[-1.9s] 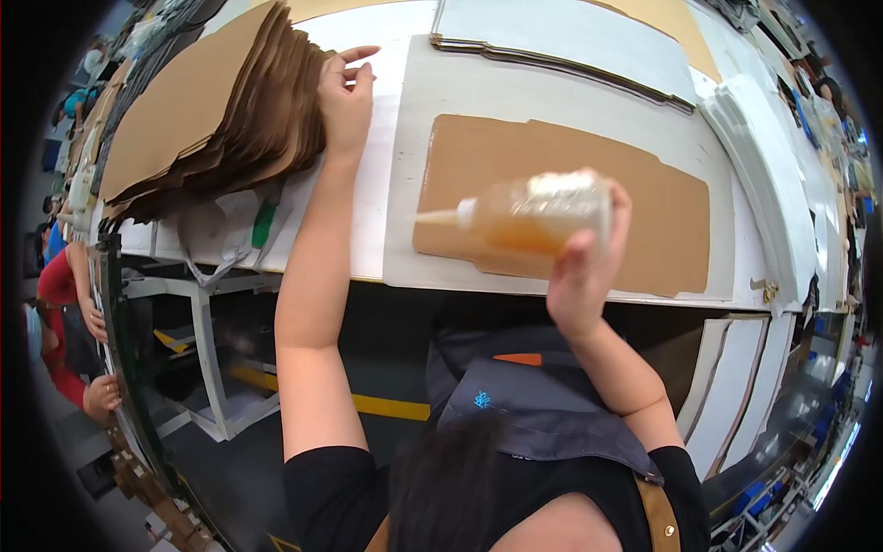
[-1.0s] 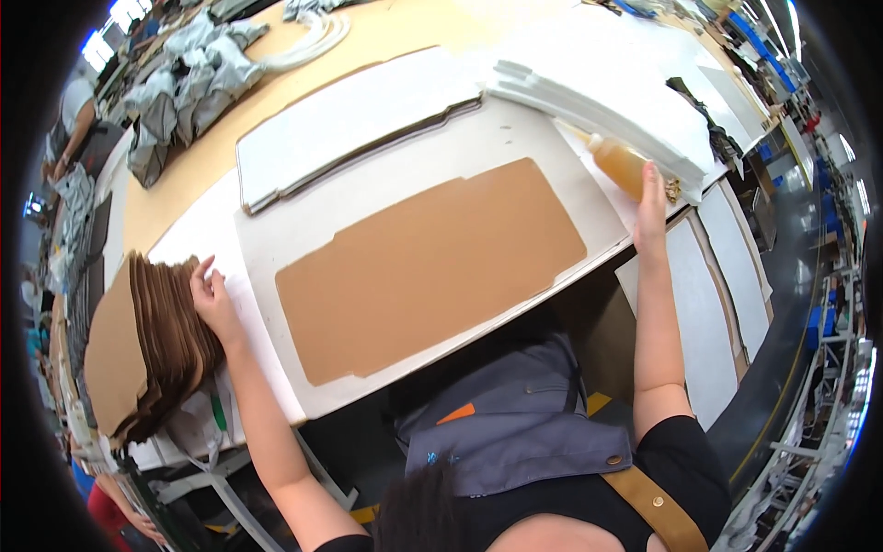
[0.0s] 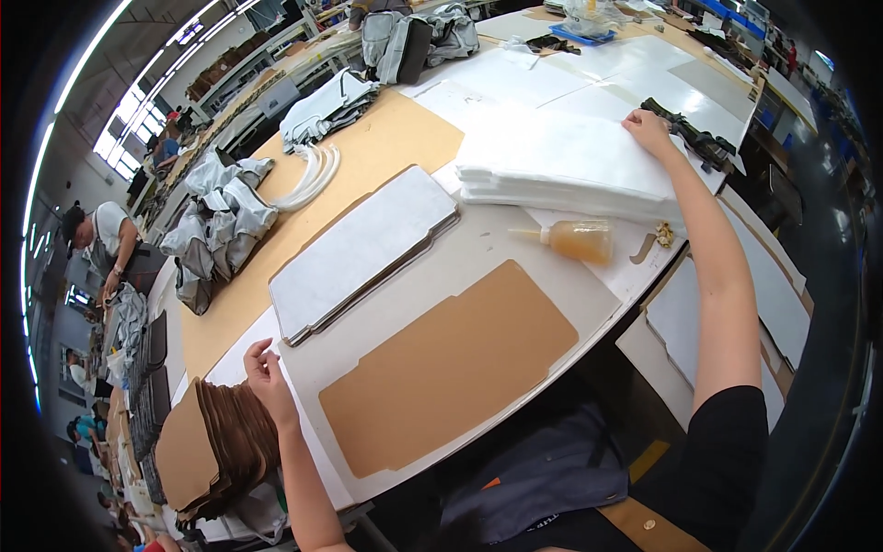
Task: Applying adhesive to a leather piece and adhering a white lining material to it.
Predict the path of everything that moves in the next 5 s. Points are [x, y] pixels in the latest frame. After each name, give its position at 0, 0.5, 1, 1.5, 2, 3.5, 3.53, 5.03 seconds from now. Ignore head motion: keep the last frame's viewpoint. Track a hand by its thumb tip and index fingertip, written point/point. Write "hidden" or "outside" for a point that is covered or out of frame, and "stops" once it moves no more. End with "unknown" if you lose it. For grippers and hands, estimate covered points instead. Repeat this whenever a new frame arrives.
white lining sheet: [559, 146] [563, 148] [581, 144] [586, 150] [581, 149] [486, 231] [478, 245] [453, 398]
left hand: [270, 354]/[269, 343] [498, 179]/[495, 140] [512, 126]/[520, 129] [466, 145]/[487, 128] [446, 150]/[469, 132] [314, 269]/[314, 262] [304, 290]/[305, 282] [360, 444]/[348, 455]
right hand: [620, 122]/[626, 123] [626, 146]/[627, 144] [641, 170]/[640, 162] [691, 183]/[682, 172] [710, 182]/[698, 168] [641, 206]/[635, 193] [630, 212]/[625, 200] [565, 314]/[563, 305]

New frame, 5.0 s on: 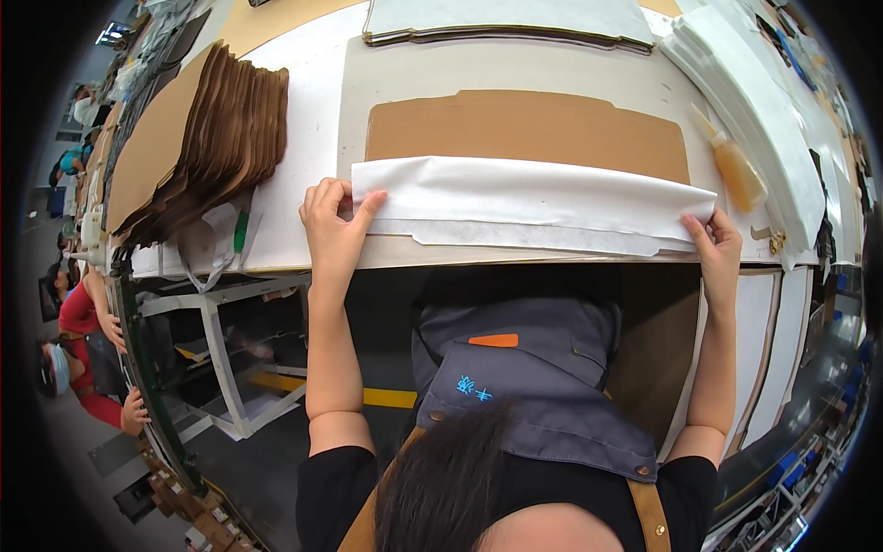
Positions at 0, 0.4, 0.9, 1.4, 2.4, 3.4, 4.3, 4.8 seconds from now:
left hand: [383, 195]/[358, 202] [381, 195]/[354, 201] [374, 196]/[348, 201] [371, 197]/[345, 201] [377, 197]/[350, 202] [370, 195]/[336, 165] [521, 303]/[525, 226] [441, 277]/[400, 216]
right hand: [687, 216]/[686, 208] [685, 215]/[684, 207] [676, 214]/[683, 212] [671, 213]/[685, 217] [673, 215]/[688, 213] [671, 216]/[698, 198] [585, 291]/[597, 234] [601, 287]/[633, 231]

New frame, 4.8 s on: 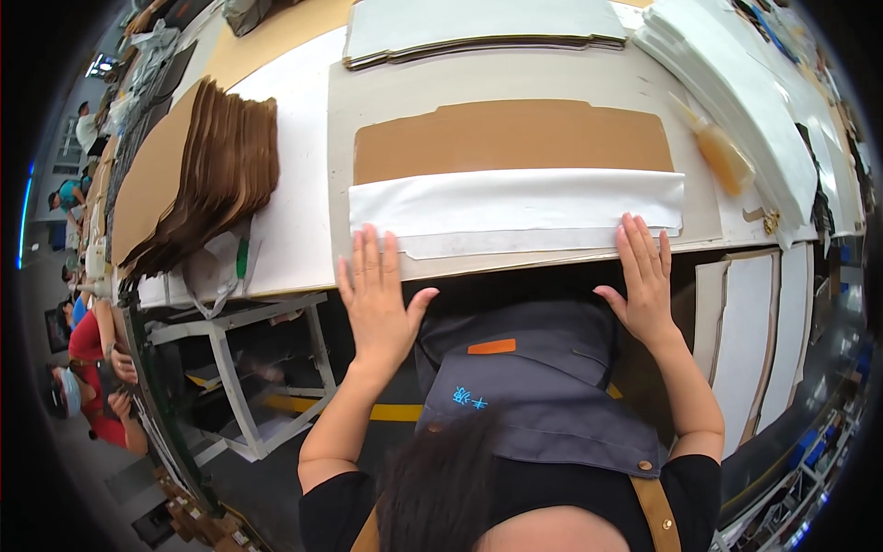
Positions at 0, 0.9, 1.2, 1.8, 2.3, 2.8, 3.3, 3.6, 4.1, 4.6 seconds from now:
white lining sheet: [517, 210] [539, 206] [529, 202] [513, 208] [505, 203] [508, 201] [510, 195] [511, 199] [502, 195] [514, 186]
left hand: [435, 290]/[391, 235] [403, 260]/[372, 213] [397, 242]/[395, 210] [395, 258]/[389, 226] [404, 255]/[402, 224] [464, 231]/[461, 188] [499, 224]/[494, 167] [492, 199]/[494, 145] [374, 170]/[373, 165] [371, 142]/[362, 143]
right hand: [595, 286]/[619, 227] [657, 249]/[682, 210] [649, 232]/[649, 214] [667, 196]/[675, 172] [664, 187]/[675, 171] [662, 187]/[656, 173] [659, 164]/[652, 153] [661, 154]/[660, 150] [649, 157]/[654, 151] [646, 141]/[658, 139]

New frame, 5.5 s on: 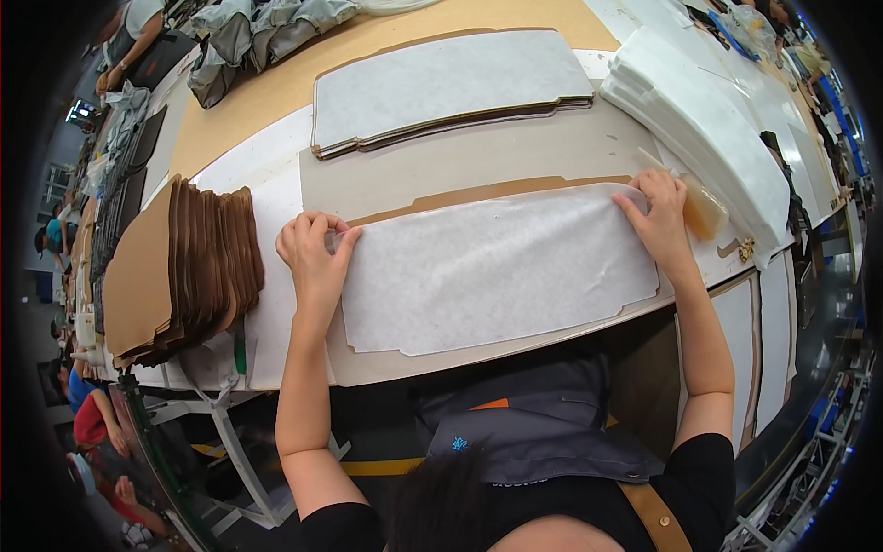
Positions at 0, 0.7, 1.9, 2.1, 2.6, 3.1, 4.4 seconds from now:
white lining sheet: [499, 266] [500, 267] [497, 270] [499, 269] [497, 270] [505, 266] [538, 258]
left hand: [355, 232]/[342, 233] [357, 230]/[343, 230] [359, 270]/[351, 240] [361, 270]/[351, 241] [472, 312]/[465, 241] [507, 309]/[506, 239] [565, 279]/[562, 203]

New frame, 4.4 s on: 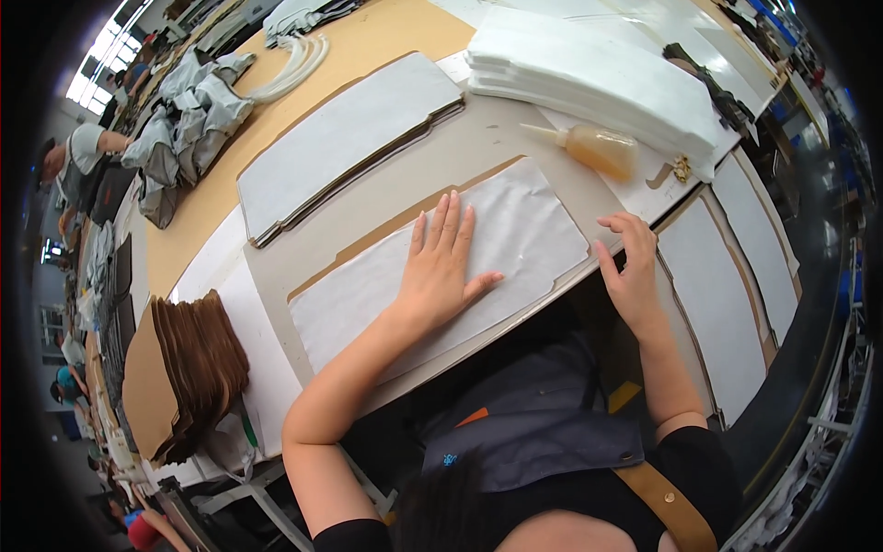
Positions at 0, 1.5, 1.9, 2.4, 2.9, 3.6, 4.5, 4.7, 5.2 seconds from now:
white lining sheet: [444, 269] [476, 258] [470, 266] [456, 274] [447, 279] [433, 275] [442, 286] [438, 284] [433, 290]
left hand: [497, 276]/[468, 208] [482, 174]/[503, 161] [485, 324]/[491, 290] [533, 331]/[539, 300] [539, 331]/[544, 307] [572, 239]/[577, 231] [506, 229]/[502, 215] [475, 218]/[468, 202] [510, 226]/[502, 214]
right hand: [597, 246]/[603, 222] [607, 238]/[610, 226] [599, 250]/[601, 244] [586, 240]/[592, 235] [584, 238]/[592, 235] [586, 239]/[592, 240] [588, 239]/[592, 238] [588, 236]/[592, 224] [570, 270]/[550, 264]

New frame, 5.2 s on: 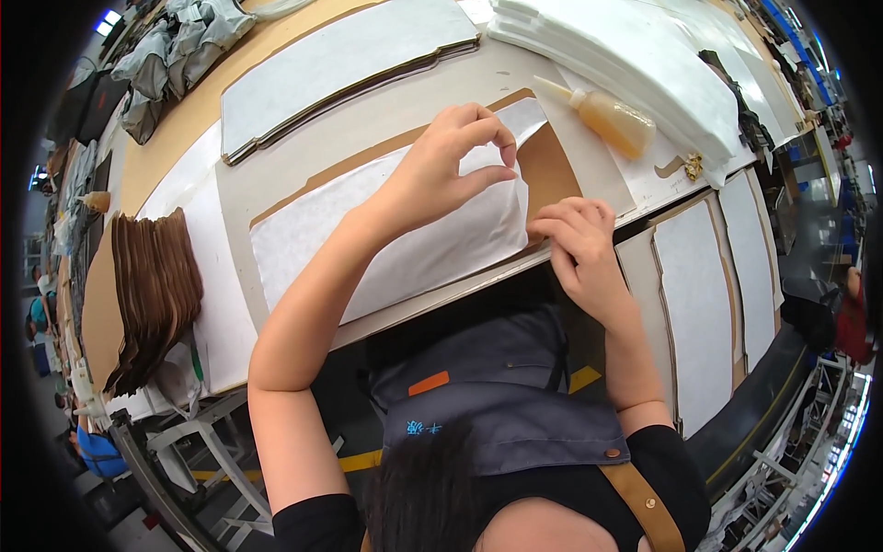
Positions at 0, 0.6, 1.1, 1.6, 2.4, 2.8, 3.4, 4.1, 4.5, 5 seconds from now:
white lining sheet: [407, 228] [406, 230] [420, 216] [425, 217] [430, 213] [436, 215] stops
left hand: [505, 175]/[500, 160] [484, 162]/[477, 143] [468, 260]/[468, 196] [477, 320]/[467, 240] [525, 311]/[524, 233] [531, 307]/[537, 236] [539, 285]/[531, 207] [540, 289]/[519, 210] [528, 281]/[498, 206] [530, 272]/[506, 202]
right hand: [560, 239]/[540, 226] [539, 239]/[538, 222] [546, 211]/[556, 196] [552, 217]/[570, 201] [551, 220]/[569, 201] [555, 214]/[573, 198] [565, 204]/[581, 201] [564, 204]/[580, 200] unknown

